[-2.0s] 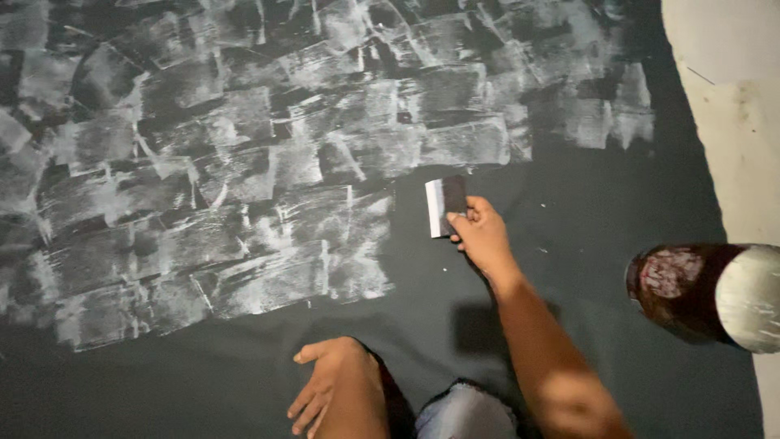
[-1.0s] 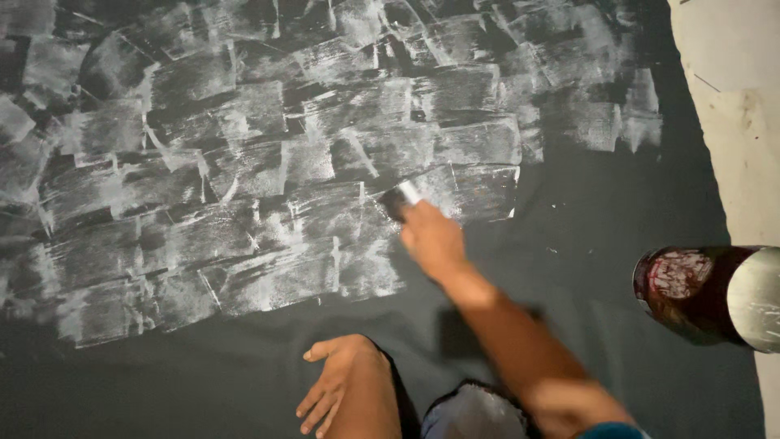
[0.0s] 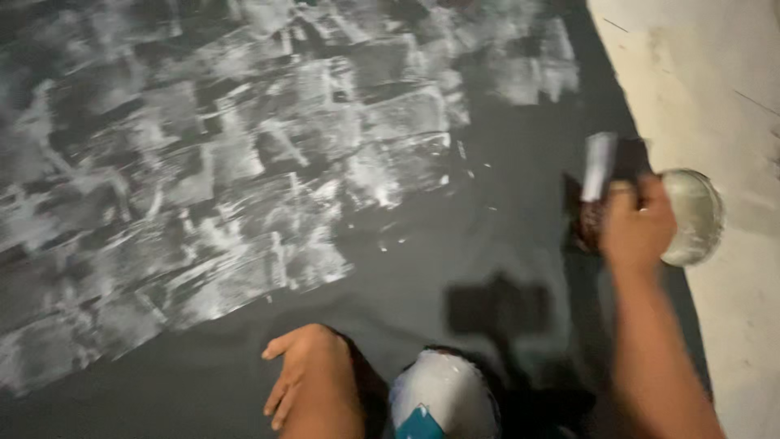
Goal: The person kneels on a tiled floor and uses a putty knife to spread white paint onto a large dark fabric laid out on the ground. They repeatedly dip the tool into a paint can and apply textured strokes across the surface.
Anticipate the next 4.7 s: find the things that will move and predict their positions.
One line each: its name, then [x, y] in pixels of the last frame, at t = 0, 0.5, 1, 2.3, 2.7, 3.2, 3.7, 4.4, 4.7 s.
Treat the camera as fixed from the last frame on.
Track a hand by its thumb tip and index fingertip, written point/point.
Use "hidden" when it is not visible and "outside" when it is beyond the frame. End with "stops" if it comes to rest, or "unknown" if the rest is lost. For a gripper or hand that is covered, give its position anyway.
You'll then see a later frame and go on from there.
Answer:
black putty knife: [617, 167] [651, 216] [425, 226] [452, 200] [445, 211] [347, 240] [618, 168] [732, 207] [524, 161]
right hand: [620, 192]/[639, 182] [640, 229]/[656, 223] [449, 231]/[455, 222] [459, 214]/[466, 199] [458, 227]/[467, 214] [365, 252]/[370, 251] [624, 198]/[639, 192] [719, 221]/[737, 217] [543, 168]/[552, 159]

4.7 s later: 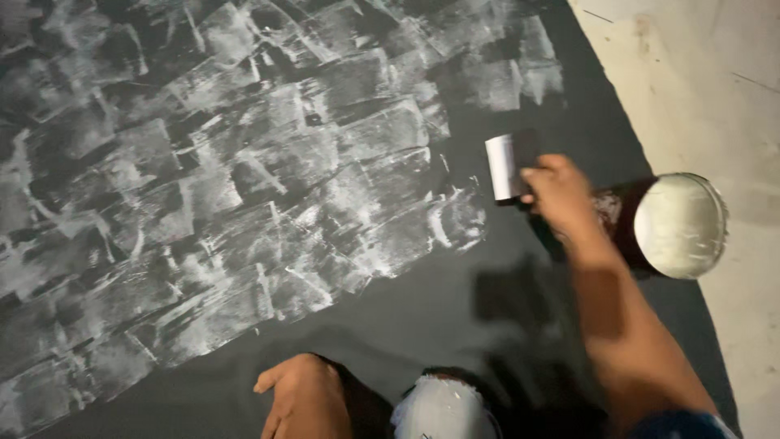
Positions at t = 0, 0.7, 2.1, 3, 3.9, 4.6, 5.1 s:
black putty knife: [513, 166] [412, 180] [468, 157] [600, 233] [664, 262] [674, 254] [631, 205]
left hand: [258, 389]/outside [254, 394]/outside [259, 392]/outside [255, 379]/[277, 409] [242, 380]/[275, 386] [315, 335]/[307, 388] [320, 337]/[310, 392]
right hand: [532, 173]/[542, 161] [438, 190]/[440, 182] [485, 165]/[494, 157] [617, 243]/[625, 235] [682, 274]/[690, 267] [665, 278]/[678, 274] [648, 222]/[654, 219]

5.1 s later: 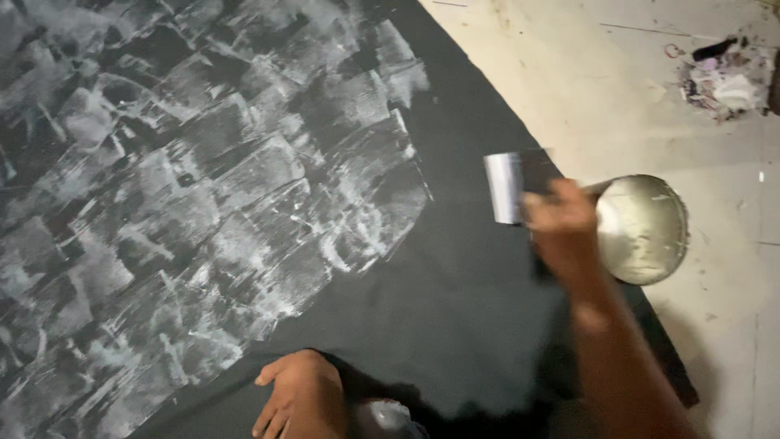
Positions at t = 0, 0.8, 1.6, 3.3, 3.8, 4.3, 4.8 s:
black putty knife: [518, 185] [443, 129] [399, 126] [433, 87] [389, 29] [341, 92] [414, 90]
right hand: [537, 199]/[543, 195] [455, 126]/[465, 113] [416, 131]/[420, 119] [441, 84]/[452, 65] [394, 34]/[395, 19] [351, 89]/[347, 79] [426, 89]/[435, 81]

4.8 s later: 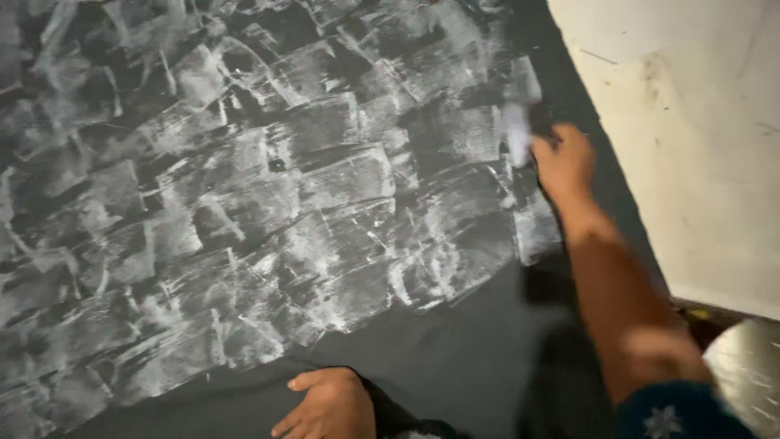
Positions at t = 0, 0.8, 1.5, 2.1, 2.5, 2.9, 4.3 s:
black putty knife: [526, 132] [597, 352] [397, 353] [374, 361] [375, 373] [472, 369] [507, 321]
left hand: [287, 389]/outside [342, 379]/[298, 355] outside/[237, 438] outside/[238, 438] outside outside/[252, 435] outside
right hand: [541, 134]/[553, 129] [593, 361]/[603, 375] [398, 366]/[390, 365] [384, 384]/[386, 373] [378, 401]/[381, 384] [467, 402]/[484, 381] [507, 330]/[516, 338]

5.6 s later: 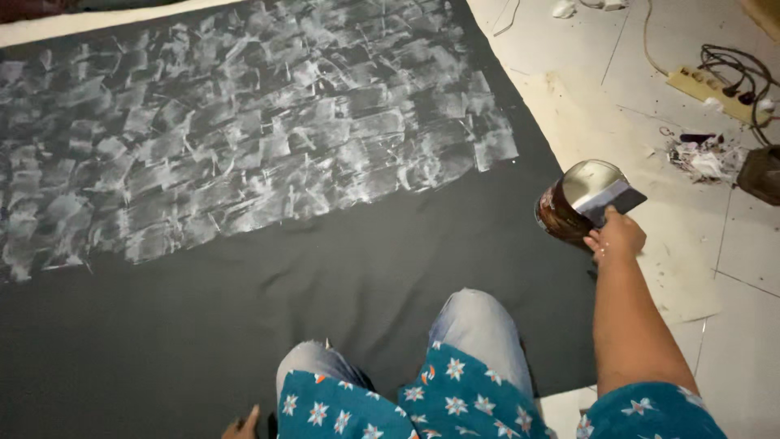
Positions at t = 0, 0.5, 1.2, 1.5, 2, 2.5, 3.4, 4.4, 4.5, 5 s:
black putty knife: [612, 204] [597, 217] [501, 229] [437, 232] [385, 248] [356, 250] [356, 245] [501, 196] [548, 184] [548, 182]
dark red paint can: [580, 204] [578, 211] [476, 235] [414, 243] [363, 264] stops
left hand: [263, 378]/[239, 393] [278, 341]/[262, 347] [318, 340]/[293, 331] [322, 343]/[299, 332] [342, 299]/[314, 278] [348, 284]/[327, 268] [360, 335]/[316, 302] [335, 288]/[319, 287] [334, 287]/[318, 286] [334, 302]/[319, 287]
right hand: [609, 204]/[609, 210] [598, 222]/[594, 238] [502, 232]/[507, 244] [437, 231]/[446, 239] [383, 252]/[395, 255] [361, 262]/[363, 264] [372, 251]/[376, 244] [514, 196]/[520, 191] [546, 190]/[556, 187] [551, 182]/[562, 181]

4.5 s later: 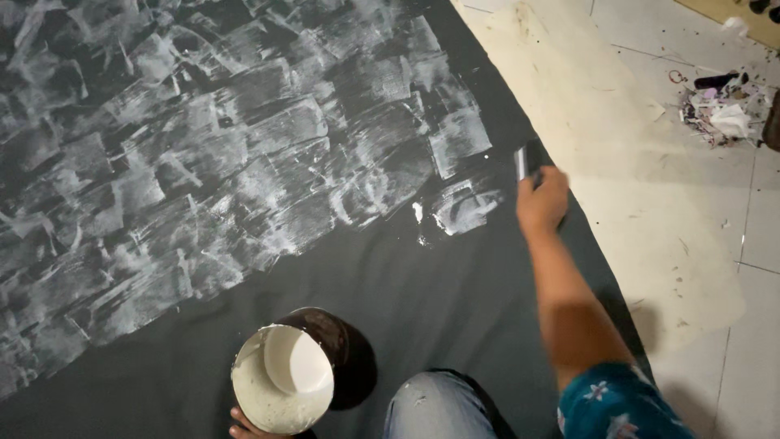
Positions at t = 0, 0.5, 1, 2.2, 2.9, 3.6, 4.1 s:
black putty knife: [528, 165] [527, 159] [490, 228] [446, 225] [294, 327] [450, 204] [475, 183]
left hand: [272, 368]/[245, 388] [280, 373]/[252, 372] [291, 393]/[248, 377] [317, 407]/[262, 378] [331, 427]/[262, 380] [323, 438]/[259, 386] [324, 428]/[258, 386]
right hand: [525, 174]/[538, 168] [531, 159]/[545, 157] [504, 237]/[514, 231] [463, 238]/[467, 229] [320, 337]/[321, 313] [448, 214]/[461, 202] [479, 193]/[488, 186]

